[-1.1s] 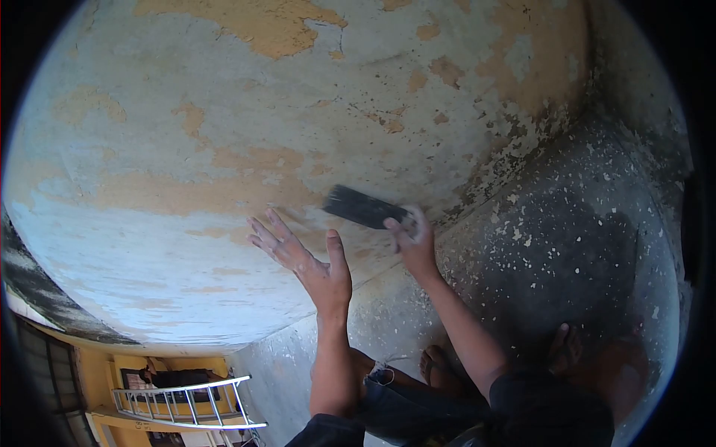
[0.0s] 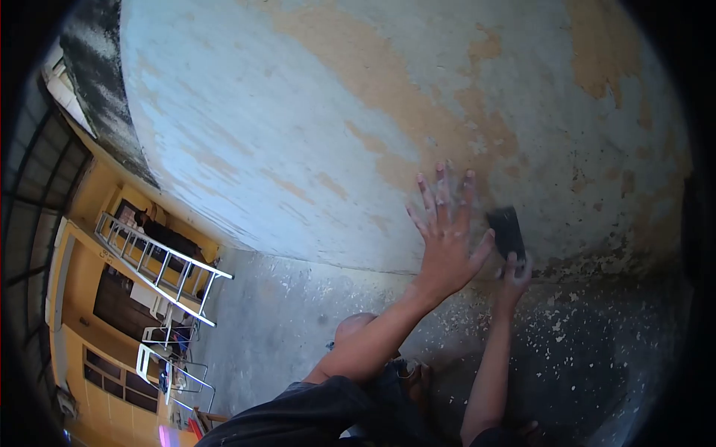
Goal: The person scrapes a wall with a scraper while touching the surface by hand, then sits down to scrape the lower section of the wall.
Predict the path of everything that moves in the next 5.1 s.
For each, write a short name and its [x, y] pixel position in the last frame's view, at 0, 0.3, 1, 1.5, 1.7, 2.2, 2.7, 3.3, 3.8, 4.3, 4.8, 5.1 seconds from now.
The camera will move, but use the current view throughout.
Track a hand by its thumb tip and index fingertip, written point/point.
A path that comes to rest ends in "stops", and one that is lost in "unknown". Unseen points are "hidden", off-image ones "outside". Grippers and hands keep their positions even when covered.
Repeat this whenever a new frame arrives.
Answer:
black paint scraper: [508, 237] [512, 234] [518, 263] [518, 269] [508, 229] [497, 226] [496, 235] [501, 257] [503, 257] [500, 243] [499, 227] [495, 259]
right hand: [512, 249]/[512, 251] [513, 251]/[514, 250] [520, 274]/[522, 273] [519, 278]/[521, 277] [518, 250]/[522, 248] [507, 246]/[509, 245] [501, 252]/[507, 252] [504, 272]/[509, 270] [507, 271]/[513, 269] [505, 262]/[509, 262] [508, 248]/[509, 247] [498, 274]/[501, 273]

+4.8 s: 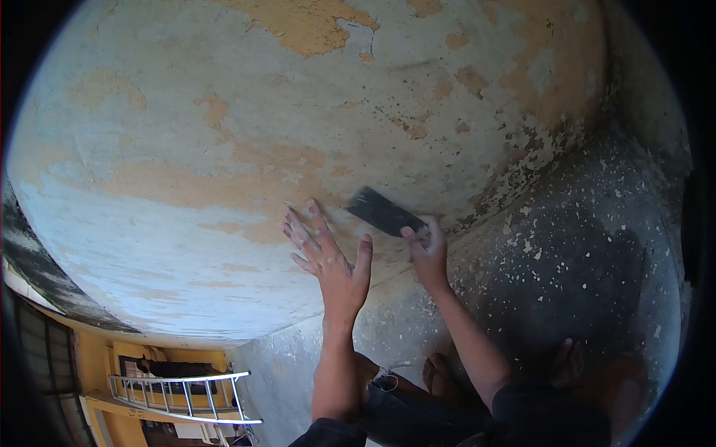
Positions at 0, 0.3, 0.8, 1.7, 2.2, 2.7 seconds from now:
black paint scraper: [386, 215] [414, 238] [408, 233] [405, 239] [394, 235] [389, 219]
right hand: [404, 228]/[411, 224] [423, 249]/[430, 245] [420, 245]/[425, 242] [414, 251]/[419, 252] [404, 252]/[410, 249] [405, 231]/[409, 229]

